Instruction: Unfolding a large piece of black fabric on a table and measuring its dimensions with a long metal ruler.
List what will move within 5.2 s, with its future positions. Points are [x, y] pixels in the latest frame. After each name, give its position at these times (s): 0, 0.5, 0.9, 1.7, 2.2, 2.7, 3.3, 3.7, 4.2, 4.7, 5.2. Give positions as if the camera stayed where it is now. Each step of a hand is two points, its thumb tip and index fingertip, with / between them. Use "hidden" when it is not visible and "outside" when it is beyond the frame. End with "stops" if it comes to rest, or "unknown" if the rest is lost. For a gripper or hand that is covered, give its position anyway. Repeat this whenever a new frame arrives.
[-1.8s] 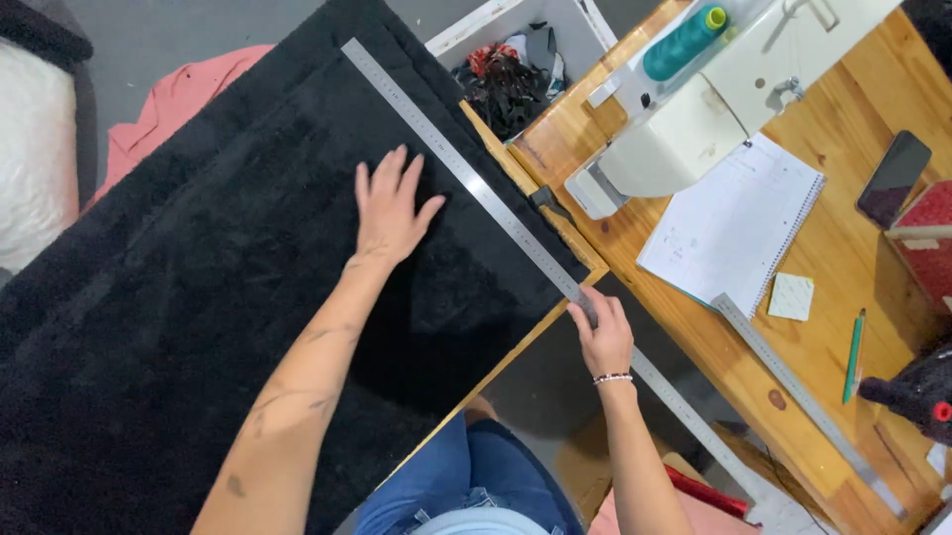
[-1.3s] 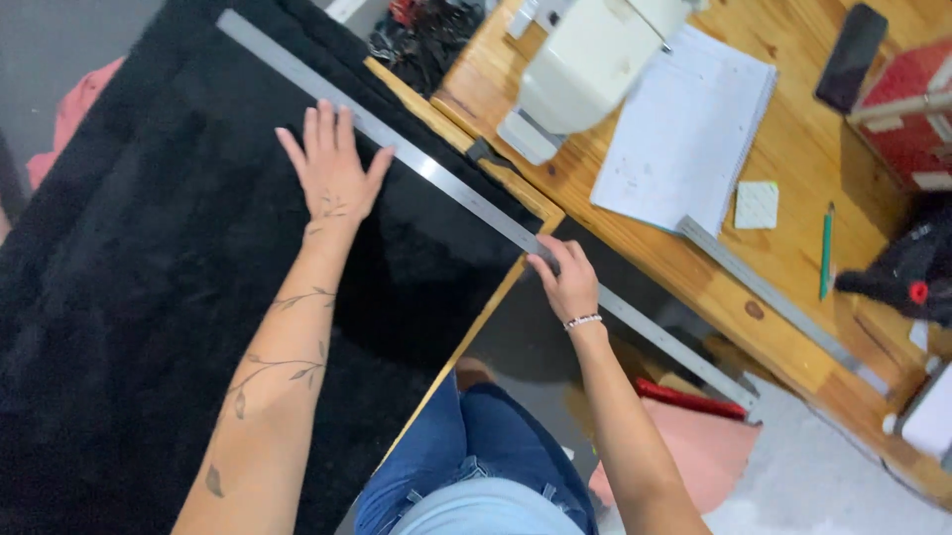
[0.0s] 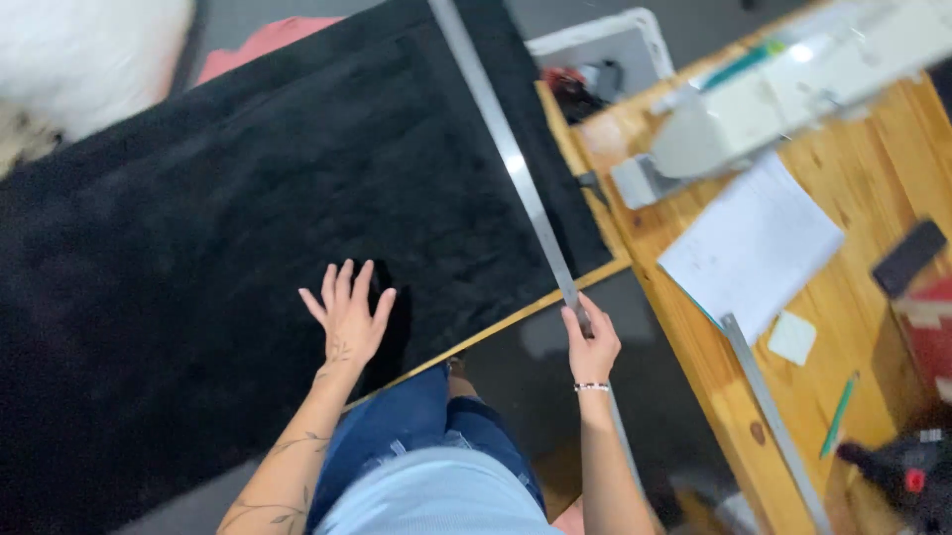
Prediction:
long metal ruler: [543, 235] [422, 321] [385, 370] [441, 334] [422, 320] [431, 334] [421, 323] [384, 321] [293, 379] [305, 393] [305, 376]
large black plush fabric: [253, 238] [253, 238] [253, 238] [272, 241] [280, 249] [288, 243] [282, 233] [282, 243] [292, 235] [284, 246] [284, 246]
left hand: [392, 292]/[371, 264] [300, 334]/[287, 312] [266, 339]/[265, 318] [282, 94]/[282, 104] [278, 118]/[265, 95] [252, 105]/[242, 92] [196, 164]/[169, 144] [138, 180]/[130, 172] [130, 178]/[119, 160] [213, 232]/[194, 195] [217, 232]/[197, 195]
right hand: [564, 310]/[578, 296] [445, 378]/[460, 361] [392, 414]/[408, 400] [448, 393]/[467, 377] [432, 369]/[448, 355] [433, 366]/[449, 354] [434, 373]/[447, 360] [402, 398]/[421, 381] [304, 451]/[324, 428] [313, 438]/[332, 419] [319, 437]/[337, 418]

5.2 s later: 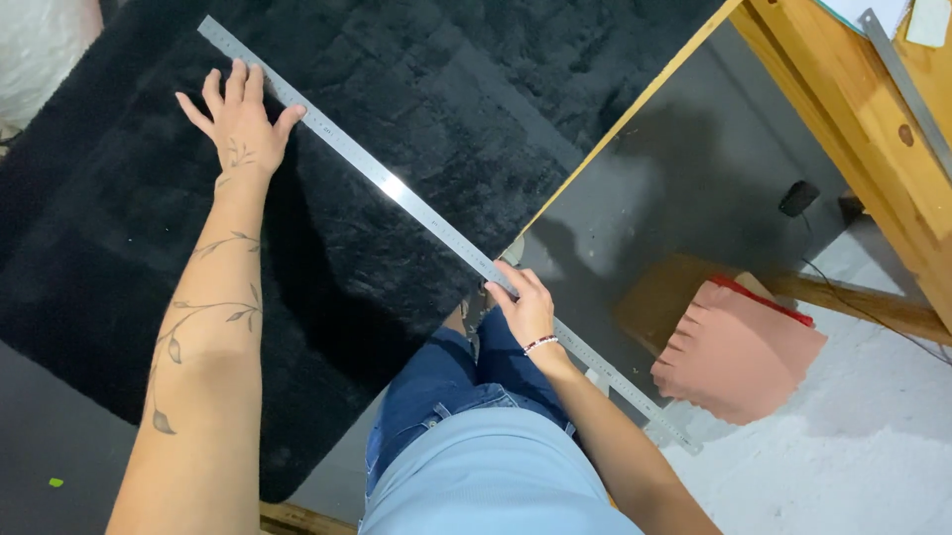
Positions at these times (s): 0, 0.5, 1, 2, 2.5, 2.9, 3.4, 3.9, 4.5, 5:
long metal ruler: [449, 236] [436, 237] [405, 345] [352, 353] [352, 355] [343, 361] [376, 388] [489, 403] [409, 368] [320, 422]
large black plush fabric: [335, 149] [335, 149] [335, 149] [335, 149] [335, 149] [335, 149] [335, 149] [335, 149] [344, 124] [357, 126]
left hand: [300, 106]/[259, 67] [198, 164]/[161, 138] [152, 352]/[121, 344] [254, 330]/[238, 305] [251, 325]/[239, 305] [134, 350]/[108, 347] [137, 414]/[111, 419] [261, 404]/[247, 396] [329, 479]/[314, 475] [328, 459]/[324, 452]
right hand: [490, 285]/[497, 264] [490, 303]/[497, 279] [427, 376]/[432, 349] [388, 400]/[396, 374] [387, 402]/[395, 376] [391, 413]/[397, 393] [395, 418]/[401, 398] [494, 417]/[501, 401] [440, 389]/[440, 366] [371, 464]/[368, 437]

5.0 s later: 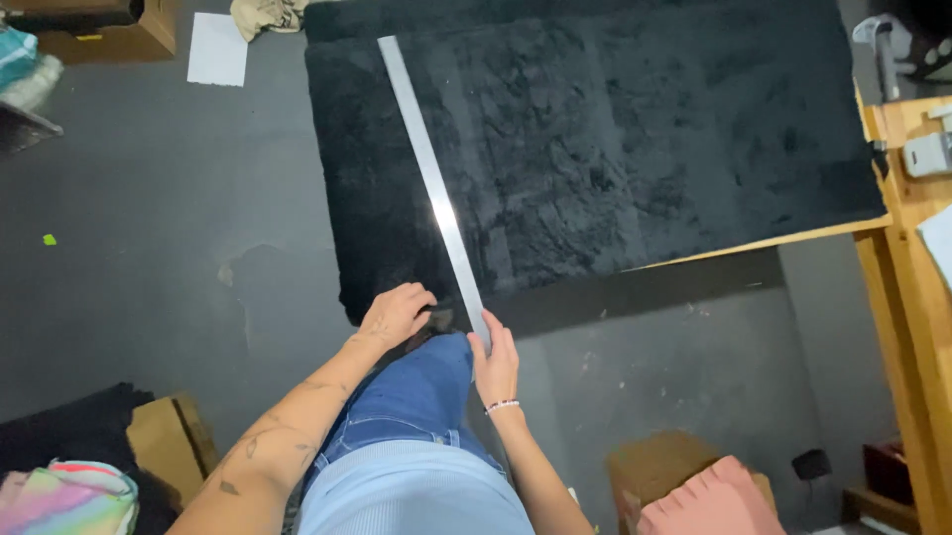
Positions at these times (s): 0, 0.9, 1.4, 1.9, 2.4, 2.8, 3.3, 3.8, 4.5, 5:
long metal ruler: [464, 275] [412, 280] [415, 270] [421, 289] [418, 293] [418, 295] [416, 286] [516, 284] [567, 256] [595, 242]
large black plush fabric: [588, 141] [557, 145] [545, 159] [517, 173] [507, 181] [507, 184] [528, 164] [524, 165] [576, 144] [577, 141]
left hand: [428, 317]/[430, 309] [378, 312]/[384, 305] [375, 318]/[379, 314] [377, 339]/[378, 337] [373, 341]/[375, 338] [372, 342]/[373, 339] [376, 331]/[377, 326] [362, 297]/[355, 284] [360, 296]/[351, 297] [361, 308]/[351, 312]
right hand: [472, 336]/[484, 315] [410, 330]/[424, 309] [416, 327]/[430, 305] [417, 328]/[430, 306] [413, 330]/[429, 307] [412, 335]/[428, 312] [412, 334]/[427, 312] [505, 310]/[508, 311] [575, 283]/[580, 274] [589, 289]/[594, 281]

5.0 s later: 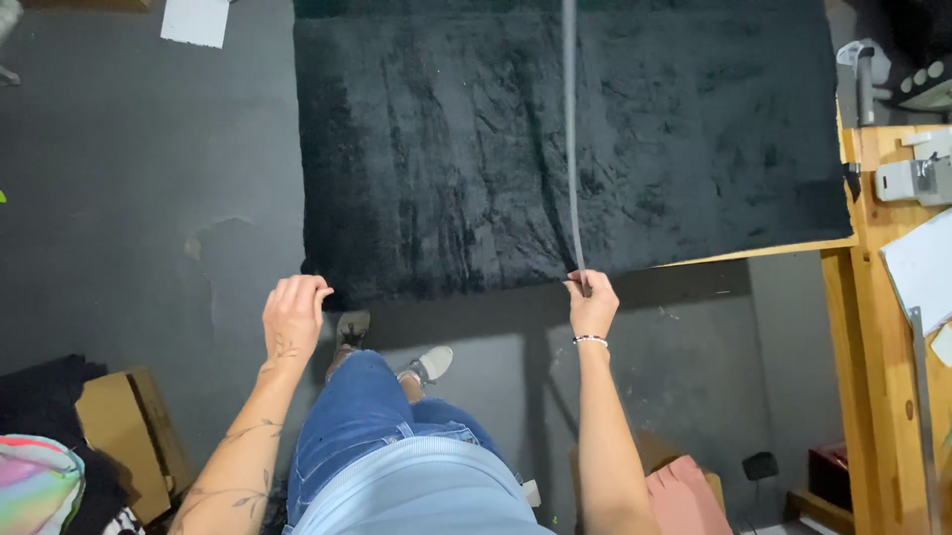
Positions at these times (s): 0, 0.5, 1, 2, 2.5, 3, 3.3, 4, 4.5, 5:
long metal ruler: [576, 238] [546, 250] [530, 277] [698, 325] [757, 291] [709, 249] [624, 267] [519, 274] [510, 281] [508, 276]
large black plush fabric: [565, 134] [566, 127] [566, 127] [566, 127] [566, 127] [566, 127] [566, 127] [569, 156] [555, 146] [506, 146]
left hand: [332, 288]/[322, 292] [338, 322]/[319, 297] [396, 305]/[391, 284] [636, 254]/[653, 208] [721, 260]/[747, 228] [696, 259]/[693, 253] [627, 243]/[626, 243] [506, 231]/[499, 222] [430, 245]/[436, 243] [447, 254]/[453, 252]
right hand: [566, 284]/[571, 277] [553, 297]/[564, 288] [534, 318]/[547, 298] [669, 379]/[693, 372] [733, 325]/[755, 320] [698, 299]/[718, 289] [636, 325]/[651, 306] [530, 350]/[529, 364] [517, 346]/[516, 359] [514, 340]/[520, 355]

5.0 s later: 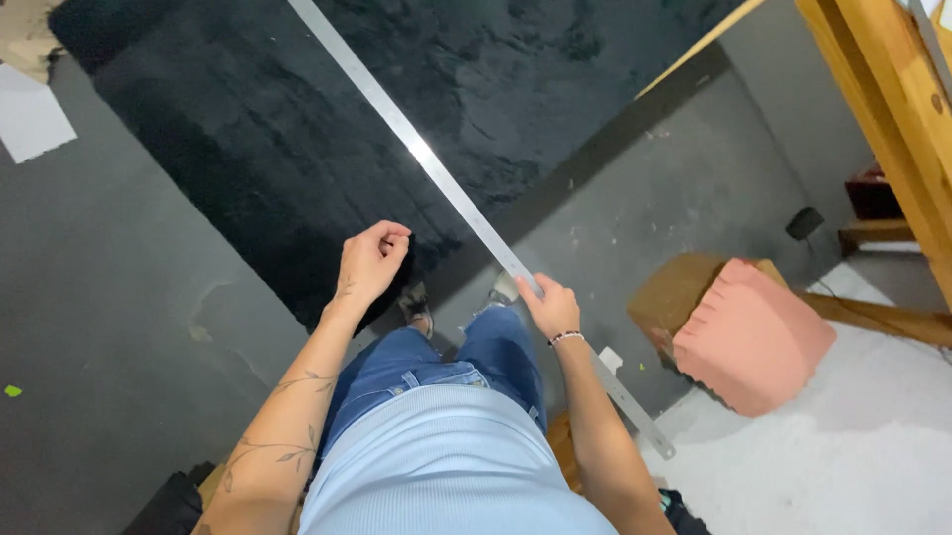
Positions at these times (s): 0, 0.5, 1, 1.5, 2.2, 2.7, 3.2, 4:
long metal ruler: [476, 220] [477, 223] [478, 224] [475, 222] [521, 186] [645, 28] outside outside
large black plush fabric: [409, 74] [409, 74] [409, 74] [409, 74] [409, 74] [409, 74] [409, 74] [432, 64]
left hand: [403, 243]/[407, 236] [405, 244]/[411, 238] [420, 250]/[425, 243] [415, 259]/[420, 252] [383, 254]/[387, 245] [471, 182]/[472, 176] [510, 185]/[509, 185] [344, 336]/[341, 341]
right hand: [514, 279]/[529, 284] [510, 278]/[528, 282] [513, 282]/[531, 286] [517, 285]/[533, 292] [546, 244]/[557, 250] [657, 102]/[668, 109] outside [660, 8]/outside

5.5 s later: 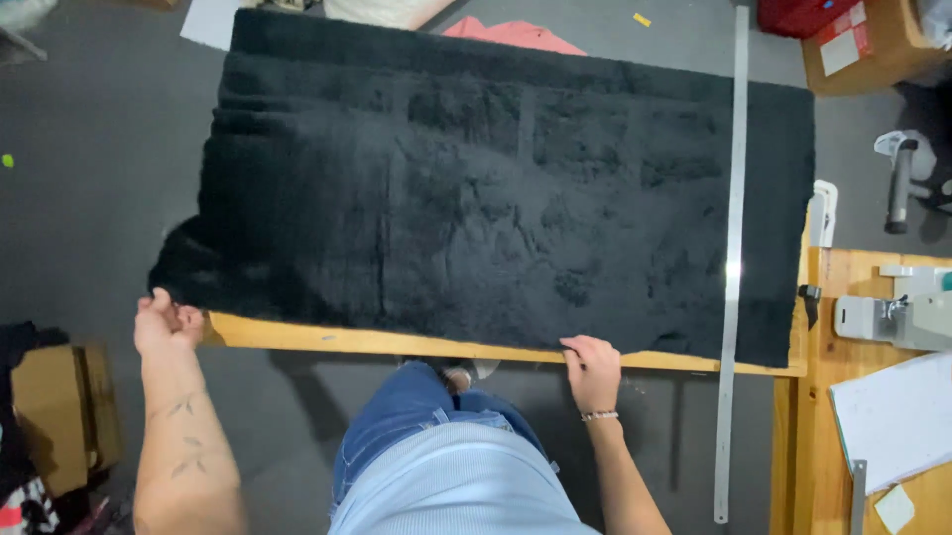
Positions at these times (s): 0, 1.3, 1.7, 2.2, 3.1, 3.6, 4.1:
long metal ruler: [733, 265] [733, 265] [733, 265] [733, 265] [778, 312] [784, 311] [786, 298]
large black plush fabric: [498, 201] [495, 196] [501, 206] [539, 202] [600, 207] [601, 204] [579, 206]
left hand: [166, 295]/[142, 292] [190, 341]/[180, 337] [346, 279]/[341, 276] [623, 359]/[625, 339] [804, 417]/[804, 403] [803, 413]/[804, 398] [802, 421]/[801, 407]
right hand: [571, 345]/[563, 338] [653, 347]/[665, 350] [744, 369]/[756, 374] [754, 334]/[756, 347] [834, 346]/[837, 347] [844, 344]/[851, 350] [811, 345]/[836, 345]

